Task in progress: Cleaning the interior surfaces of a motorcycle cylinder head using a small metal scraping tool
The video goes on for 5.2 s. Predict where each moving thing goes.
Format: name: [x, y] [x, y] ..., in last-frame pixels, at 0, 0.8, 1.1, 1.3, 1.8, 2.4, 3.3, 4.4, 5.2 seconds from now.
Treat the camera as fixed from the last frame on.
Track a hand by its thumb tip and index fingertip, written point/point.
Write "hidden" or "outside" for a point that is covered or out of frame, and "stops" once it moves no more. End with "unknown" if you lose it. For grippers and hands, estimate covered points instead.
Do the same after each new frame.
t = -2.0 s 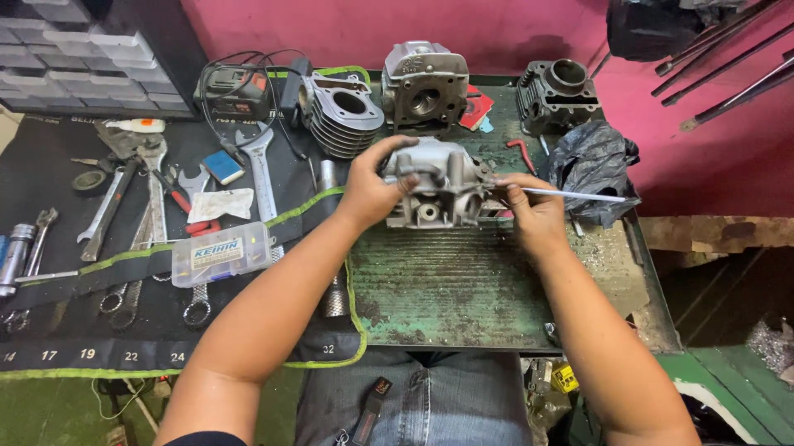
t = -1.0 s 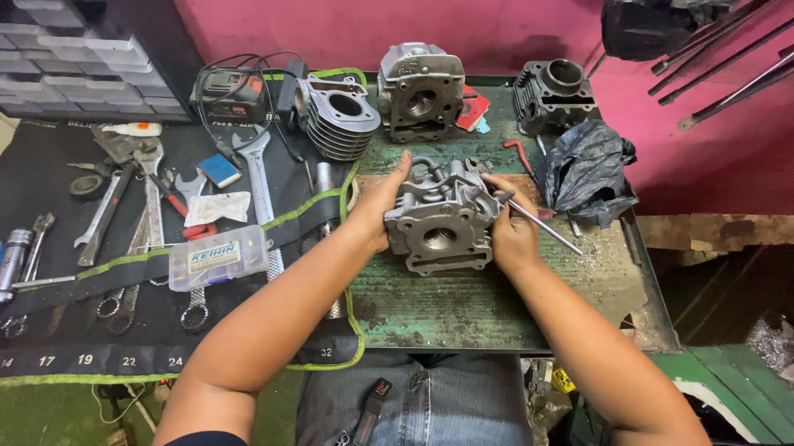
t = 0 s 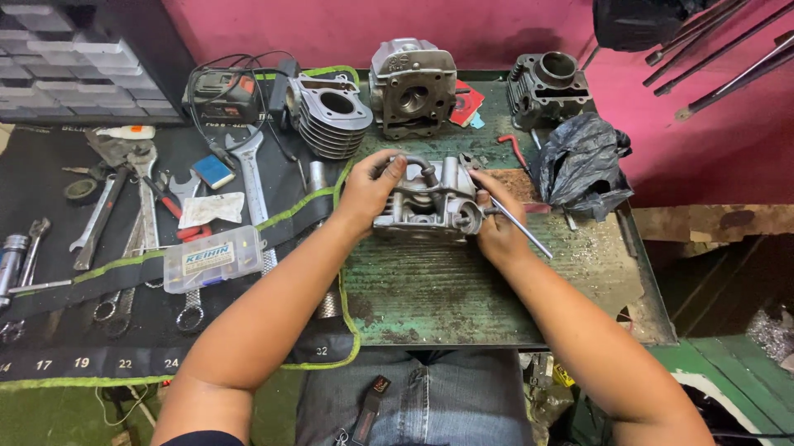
silver motorcycle cylinder head with valve springs: [428, 201] [434, 194] [433, 197] [432, 200] [431, 209] [431, 215] stops
long thin metal scraping tool: [516, 223] [525, 196] [582, 173] [567, 174] [527, 165] [525, 184] [498, 176] [496, 185] [495, 182]
left hand: [403, 158]/[407, 157] [415, 178]/[413, 156] [411, 171]/[415, 157] [417, 176]/[409, 157] [425, 191]/[400, 142] [420, 219]/[427, 169] [426, 216]/[423, 173] [421, 277]/[434, 170] [431, 272]/[432, 166]
right hand: [481, 190]/[468, 173] [487, 177]/[478, 168] [535, 153]/[531, 153] [503, 160]/[510, 161] [476, 160]/[473, 156] [473, 171]/[476, 172] [450, 174]/[453, 179] [440, 188]/[446, 191] [446, 175]/[454, 178]

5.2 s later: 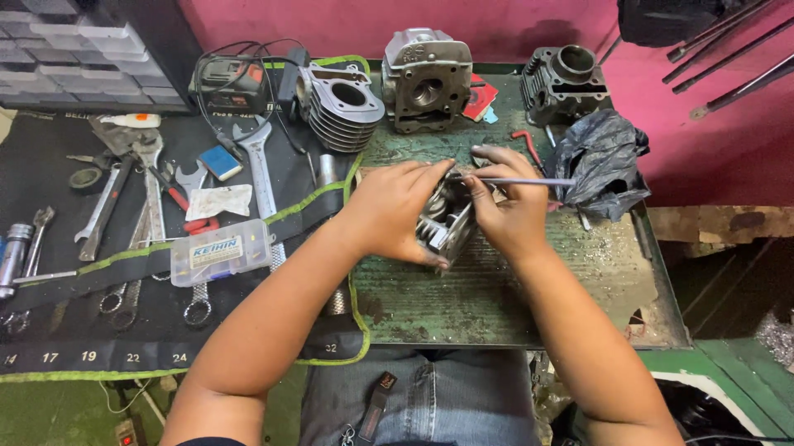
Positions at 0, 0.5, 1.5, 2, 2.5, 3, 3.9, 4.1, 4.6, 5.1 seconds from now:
long thin metal scraping tool: [515, 181] [515, 178] [508, 178] [510, 170] [500, 172] [501, 180] [494, 183] [500, 176] [491, 159] [502, 154]
left hand: [445, 272]/[449, 163] [445, 276]/[447, 162] [444, 278]/[452, 147] [445, 275]/[451, 152] stops
right hand: [464, 173]/[472, 176] [463, 174]/[469, 178] [450, 186]/[458, 187] [460, 182]/[469, 183] [462, 178]/[469, 177] [463, 187]/[470, 189] [459, 189]/[464, 190] [460, 187]/[466, 187] [456, 169]/[460, 171] [460, 178]/[458, 175]

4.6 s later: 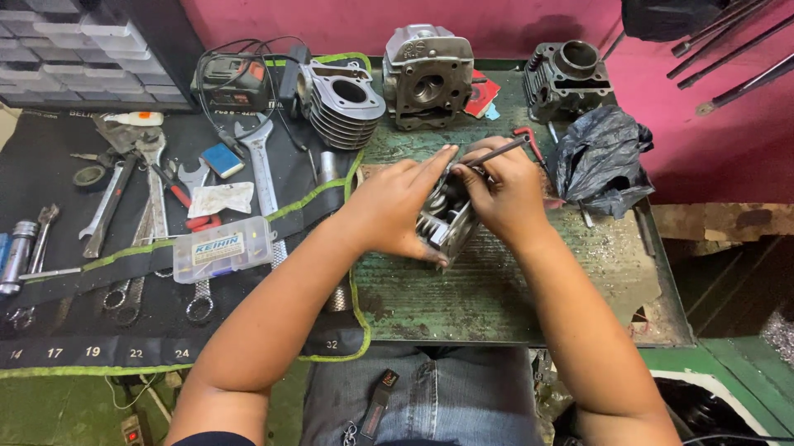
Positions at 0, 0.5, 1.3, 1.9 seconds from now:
long thin metal scraping tool: [491, 155] [503, 150] [502, 139] [511, 139]
right hand: [457, 165]/[460, 167] [461, 174]/[459, 171] [465, 171]/[462, 166] [476, 155]/[472, 153]

